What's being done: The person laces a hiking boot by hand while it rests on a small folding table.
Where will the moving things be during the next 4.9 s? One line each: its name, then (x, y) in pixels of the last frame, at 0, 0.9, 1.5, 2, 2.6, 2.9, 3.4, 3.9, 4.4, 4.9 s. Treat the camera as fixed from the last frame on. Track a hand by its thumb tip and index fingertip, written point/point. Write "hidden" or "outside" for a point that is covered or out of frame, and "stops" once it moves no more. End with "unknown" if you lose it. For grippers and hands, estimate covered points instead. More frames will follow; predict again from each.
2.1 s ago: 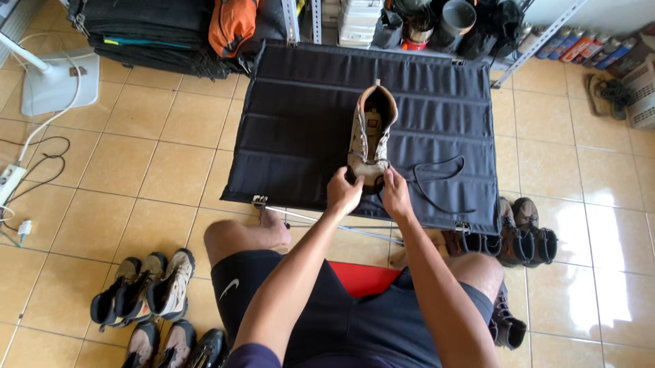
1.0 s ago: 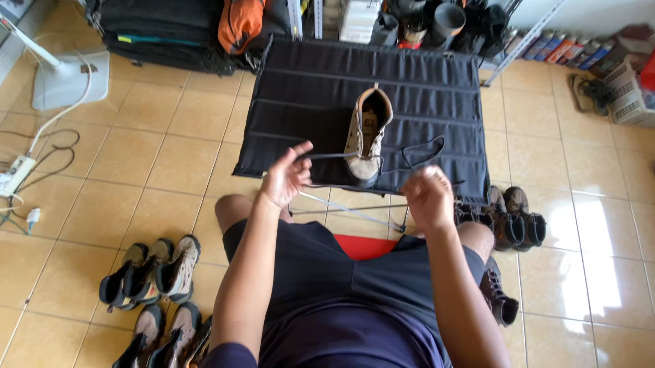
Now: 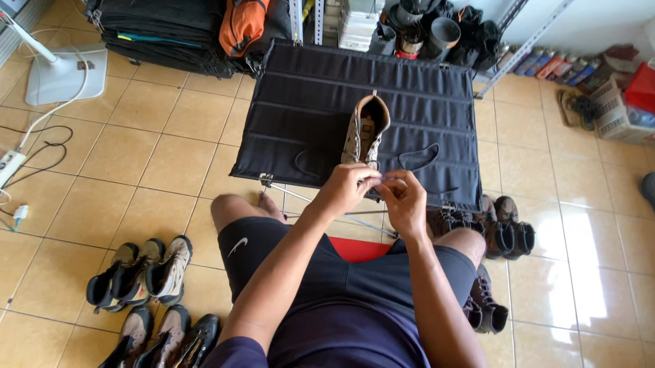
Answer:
black shoelace: (368, 176) (370, 180) (371, 179) (373, 181) (373, 177) (373, 174) (378, 176) (378, 167) stops
left hand: (381, 179)/(383, 178) (374, 181)/(380, 170) (373, 179)/(368, 188) (369, 170)/(373, 179) (372, 180)/(372, 184) (370, 172)/(360, 188) (380, 176)/(379, 179) (380, 165)/(376, 179) (368, 156)/(366, 151) (366, 166)/(371, 165)
right hand: (377, 188)/(386, 176) (377, 179)/(374, 182) (375, 181)/(370, 183) (381, 177)/(378, 182) (376, 182)/(373, 181) (380, 179)/(376, 183) (385, 175)/(380, 183) (380, 171)/(378, 176) (392, 172)/(388, 175) (392, 156)/(389, 160)

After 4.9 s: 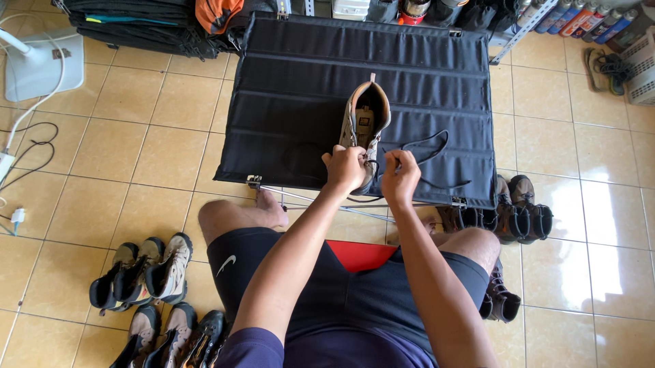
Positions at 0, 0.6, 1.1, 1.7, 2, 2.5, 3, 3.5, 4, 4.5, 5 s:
left hand: (362, 162)/(368, 160) (370, 159)/(367, 155) (373, 154)/(372, 152) (374, 154)/(374, 150) (374, 149)/(373, 149) (373, 146)/(373, 149) (372, 154)/(372, 148) (374, 153)/(378, 153) (377, 155)/(376, 152) (376, 148)/(378, 146) (377, 153)/(382, 148)
right hand: (390, 152)/(387, 156) (384, 164)/(379, 167) (384, 164)/(380, 167) (385, 164)/(383, 168) (386, 157)/(384, 161) (386, 152)/(383, 157) (383, 165)/(380, 168) (387, 166)/(384, 167) (387, 159)/(384, 161) (387, 156)/(384, 160) (399, 153)/(395, 155)

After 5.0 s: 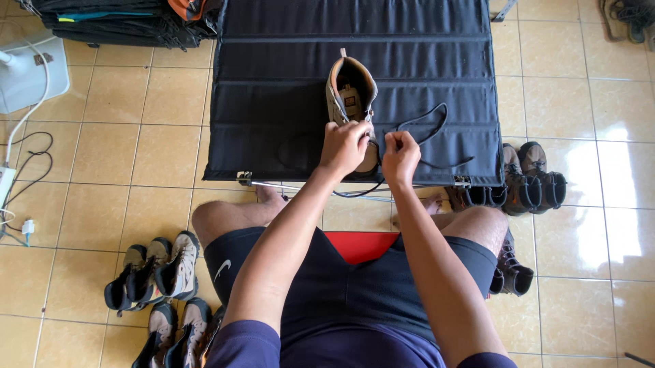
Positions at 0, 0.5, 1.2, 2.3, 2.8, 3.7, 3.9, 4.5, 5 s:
beige hiking boot: (352, 110) (351, 113) (352, 113) (352, 113) (352, 113) (352, 116) (353, 115) (339, 113) (335, 115)
black shoelace: (375, 149) (370, 145) (376, 151) (370, 147) (366, 144) (366, 148) (368, 145) (362, 136) (361, 143)
left hand: (367, 138)/(372, 132) (362, 135)/(366, 137) (378, 151)/(380, 149) (369, 134)/(367, 156) (365, 132)/(361, 156) (363, 145)/(358, 136) (366, 143)/(362, 141) (358, 132)/(358, 132) (360, 136)/(359, 134)
right hand: (392, 135)/(388, 138) (377, 142)/(376, 141) (377, 147)/(376, 151) (367, 144)/(369, 141) (364, 142)/(363, 141) (375, 144)/(374, 144) (375, 145)/(374, 145) (370, 133)/(372, 136) (366, 139)/(369, 140)

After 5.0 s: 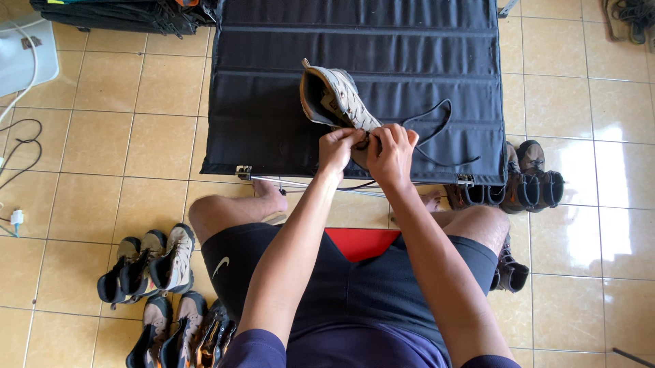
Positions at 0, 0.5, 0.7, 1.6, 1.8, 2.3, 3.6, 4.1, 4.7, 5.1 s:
beige hiking boot: (339, 109) (349, 107) (365, 104) (352, 120) (340, 138) (336, 145) stops
black shoelace: (364, 139) (371, 133) (380, 128) (366, 182) (355, 183) (348, 185) stops
left hand: (364, 131)/(363, 130) (375, 127)/(372, 126) (381, 120)/(383, 118) (374, 97)/(370, 100) (334, 116)/(333, 119) (346, 124)/(347, 126) (350, 135)/(346, 132) (345, 139)/(345, 132) (343, 138)/(347, 125) (346, 139)/(346, 126)
right hand: (370, 135)/(374, 136) (378, 130)/(380, 130) (379, 138)/(380, 137) (384, 138)/(383, 139) (375, 132)/(377, 134) (359, 120)/(361, 123) (360, 135)/(361, 139) (359, 135)/(356, 138) (355, 130)/(362, 135) (355, 130)/(358, 134)

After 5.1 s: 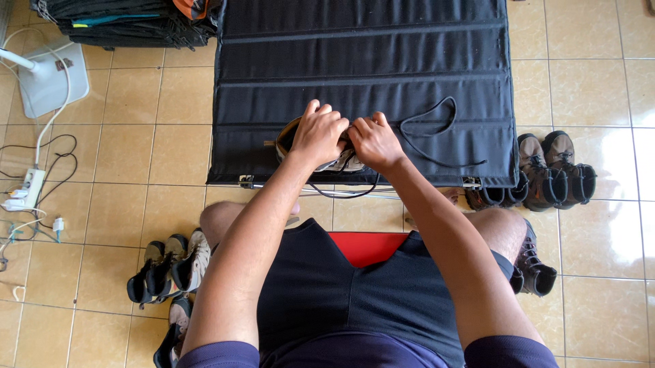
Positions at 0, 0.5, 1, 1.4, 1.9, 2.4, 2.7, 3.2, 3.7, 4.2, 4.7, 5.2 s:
left hand: (344, 143)/(344, 130) (349, 128)/(347, 131) (345, 127)/(344, 131) (343, 129)/(343, 134) (342, 133)/(342, 136) (343, 134)/(340, 139) (341, 134)/(340, 139) (342, 138)/(340, 143) (339, 138)/(341, 138) (332, 139)/(333, 137) (332, 132)/(332, 135) (338, 133)/(335, 138)

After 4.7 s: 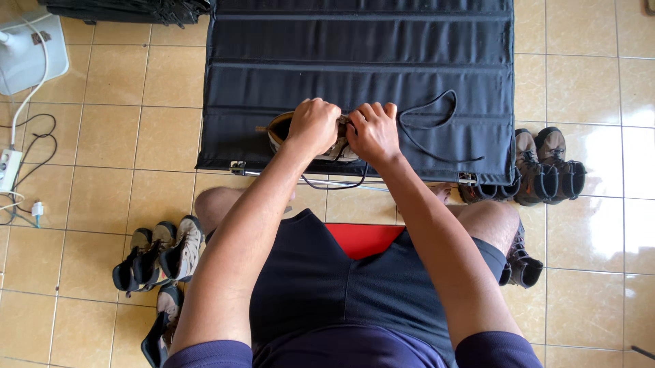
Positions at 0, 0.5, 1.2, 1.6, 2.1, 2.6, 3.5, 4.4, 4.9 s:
black shoelace: (348, 185) (348, 184) (348, 183) (350, 183) (349, 183) (348, 182) (362, 167) (357, 163) (361, 161)
left hand: (332, 122)/(332, 126) (339, 124)/(334, 129) (342, 118)/(348, 121) (347, 116)/(348, 120) (341, 121)/(345, 122) (345, 119)/(346, 122) (351, 125)/(355, 106) (346, 107)/(345, 119) (351, 111)/(348, 118)
right hand: (348, 125)/(354, 122) (347, 124)/(352, 123) (354, 125)/(358, 123) (353, 126)/(355, 123) (352, 124)/(353, 124) (353, 130)/(356, 121) (361, 119)/(360, 117) (355, 111)/(352, 111) (360, 111)/(354, 115)

